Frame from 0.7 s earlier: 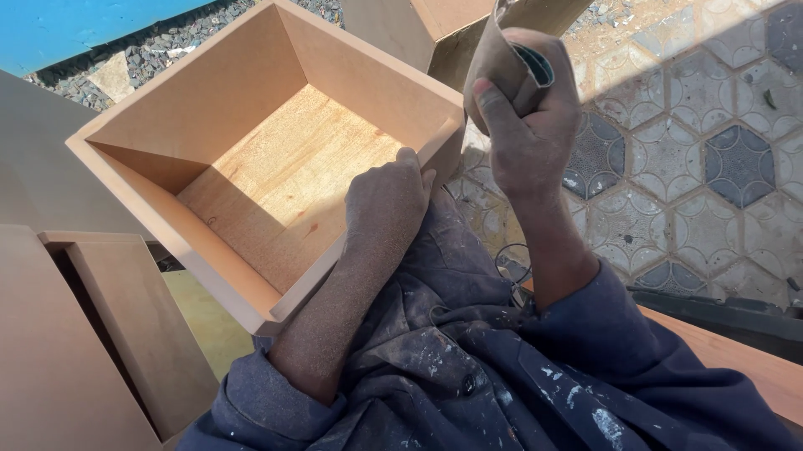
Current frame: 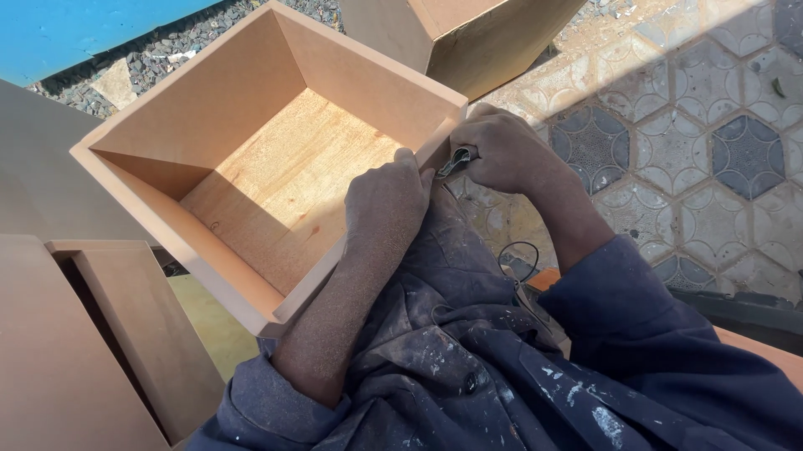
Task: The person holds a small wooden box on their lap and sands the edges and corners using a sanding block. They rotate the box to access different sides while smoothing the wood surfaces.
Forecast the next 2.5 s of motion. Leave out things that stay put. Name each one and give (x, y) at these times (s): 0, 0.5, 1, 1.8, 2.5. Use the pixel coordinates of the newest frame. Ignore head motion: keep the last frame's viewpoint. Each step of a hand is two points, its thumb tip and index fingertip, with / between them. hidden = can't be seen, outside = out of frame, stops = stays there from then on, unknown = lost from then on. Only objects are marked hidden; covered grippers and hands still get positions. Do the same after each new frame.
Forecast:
folded sandpaper pad: (457, 158) (459, 179) (515, 95) (464, 158) (406, 194)
left hand: (431, 173)/(404, 175) (430, 172)/(405, 173) (428, 174)/(402, 174) (413, 151)/(416, 161) (357, 126)/(378, 147)
right hand: (480, 162)/(455, 159) (477, 181)/(457, 181) (509, 114)/(505, 77) (451, 177)/(458, 166) (414, 214)/(391, 179)

